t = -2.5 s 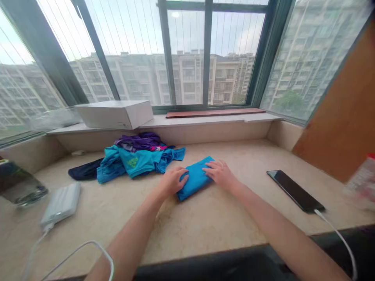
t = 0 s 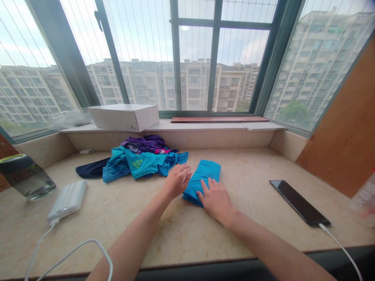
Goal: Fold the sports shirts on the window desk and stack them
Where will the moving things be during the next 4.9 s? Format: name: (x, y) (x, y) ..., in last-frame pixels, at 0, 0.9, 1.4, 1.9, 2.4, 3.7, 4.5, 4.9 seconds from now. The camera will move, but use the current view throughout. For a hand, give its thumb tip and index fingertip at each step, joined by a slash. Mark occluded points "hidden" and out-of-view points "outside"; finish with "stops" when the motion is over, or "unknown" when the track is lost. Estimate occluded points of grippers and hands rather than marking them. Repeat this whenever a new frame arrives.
folded blue sports shirt: (203, 181) (201, 187) (209, 181) (235, 161) (237, 152) stops
purple sports shirt with pink sleeve: (146, 144) (146, 144) (146, 144) (146, 144) (146, 144) (139, 147) (186, 173) (195, 172)
left hand: (191, 174)/(194, 170) (196, 184)/(197, 176) (191, 180)/(191, 174) (189, 176)/(190, 179) (190, 178)/(191, 181) unknown
right hand: (197, 192)/(202, 182) (201, 185)/(199, 177) (197, 188)/(193, 178) (221, 166)/(221, 162) (226, 153)/(228, 150) (154, 154)/(155, 152) (211, 173)/(209, 172) (203, 183)/(199, 185)

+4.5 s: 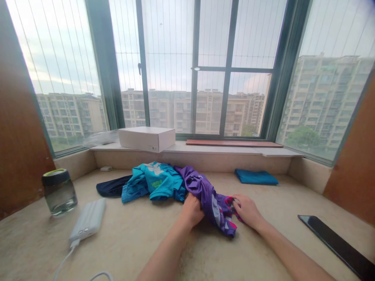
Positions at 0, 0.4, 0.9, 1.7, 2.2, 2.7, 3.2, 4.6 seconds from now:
purple sports shirt with pink sleeve: (206, 197) (219, 196) (236, 200) (227, 206) (237, 207) (251, 217) (277, 236) (221, 221)
left hand: (204, 207)/(207, 191) (220, 211)/(221, 198) (201, 185)/(202, 177) (224, 203)/(224, 196) (222, 201)/(227, 202) (244, 209)/(236, 174) (242, 207)/(248, 202) (182, 176)/(183, 167)
right hand: (232, 199)/(229, 198) (226, 210)/(222, 212) unknown

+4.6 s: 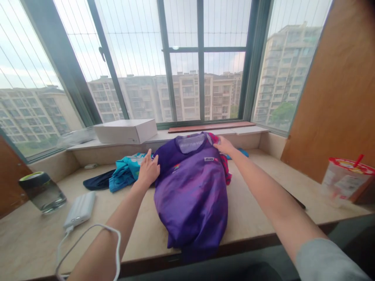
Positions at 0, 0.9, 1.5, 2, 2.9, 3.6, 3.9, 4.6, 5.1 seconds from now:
purple sports shirt with pink sleeve: (191, 191) (190, 192) (191, 189) (191, 183) (195, 208) (200, 201) (201, 202) stops
left hand: (160, 163)/(161, 155) (174, 218)/(181, 213) (196, 224)/(198, 206) (173, 183)/(178, 182) (176, 199)/(176, 192) (184, 169)/(183, 164) (187, 171)/(185, 165) (189, 179)/(187, 173) (188, 180)/(189, 177)
right hand: (216, 141)/(215, 138) (214, 217)/(211, 220) (220, 208)/(215, 196) (219, 173)/(215, 173) (222, 195)/(216, 189) (236, 169)/(237, 171) (241, 164)/(241, 164) (221, 174)/(220, 168) (226, 170)/(225, 170)

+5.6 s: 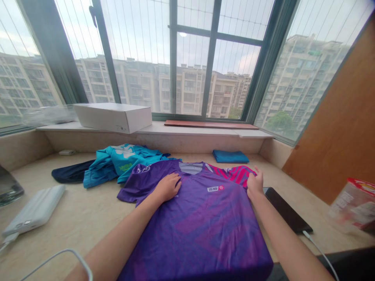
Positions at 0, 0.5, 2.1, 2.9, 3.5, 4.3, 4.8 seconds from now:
purple sports shirt with pink sleeve: (195, 215) (195, 215) (192, 215) (185, 213) (187, 215) (191, 215) (191, 215)
left hand: (181, 183)/(181, 178) (181, 183)/(182, 178) (190, 193)/(195, 187) (157, 170)/(161, 162) (138, 176)/(141, 169) (174, 197)/(175, 188) (181, 201)/(182, 197)
right hand: (249, 172)/(253, 166) (216, 185)/(211, 173) unknown

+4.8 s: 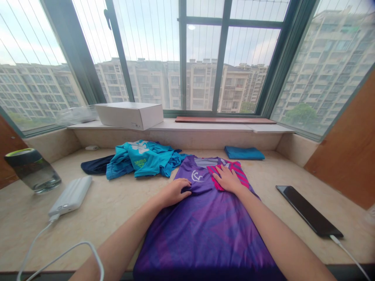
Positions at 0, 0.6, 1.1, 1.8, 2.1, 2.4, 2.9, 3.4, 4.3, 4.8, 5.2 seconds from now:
left hand: (194, 195)/(194, 191) (147, 166)/(143, 158) (159, 166)/(155, 161) (144, 157)/(144, 164) unknown

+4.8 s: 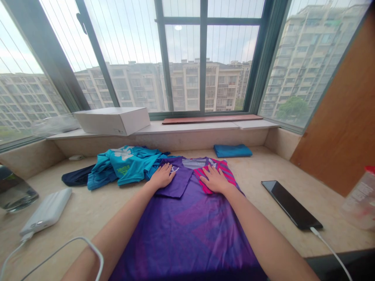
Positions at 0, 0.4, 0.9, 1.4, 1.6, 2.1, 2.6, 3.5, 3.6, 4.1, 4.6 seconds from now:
purple sports shirt with pink sleeve: (189, 210) (189, 211) (192, 216) (193, 212) (192, 210) (193, 207) (189, 195) (189, 220) (190, 222) (193, 213) (186, 216)
left hand: (176, 172)/(173, 166) (184, 177)/(181, 168) (184, 176)/(182, 168) (169, 170)/(173, 162) (161, 167)/(165, 163) (163, 162)/(164, 164) (155, 139)/(156, 138) (157, 208)/(162, 205) (156, 203)/(164, 197) (150, 168)/(154, 170) (153, 172)/(152, 164)
right hand: (200, 177)/(204, 168) (198, 178)/(201, 170) (198, 179)/(202, 169) (216, 165)/(214, 162) (218, 166)/(218, 162) (221, 163)/(220, 164) (217, 139)/(215, 137) (229, 195)/(224, 196) (231, 200)/(226, 200) (219, 167)/(215, 162) (216, 168)/(213, 162)

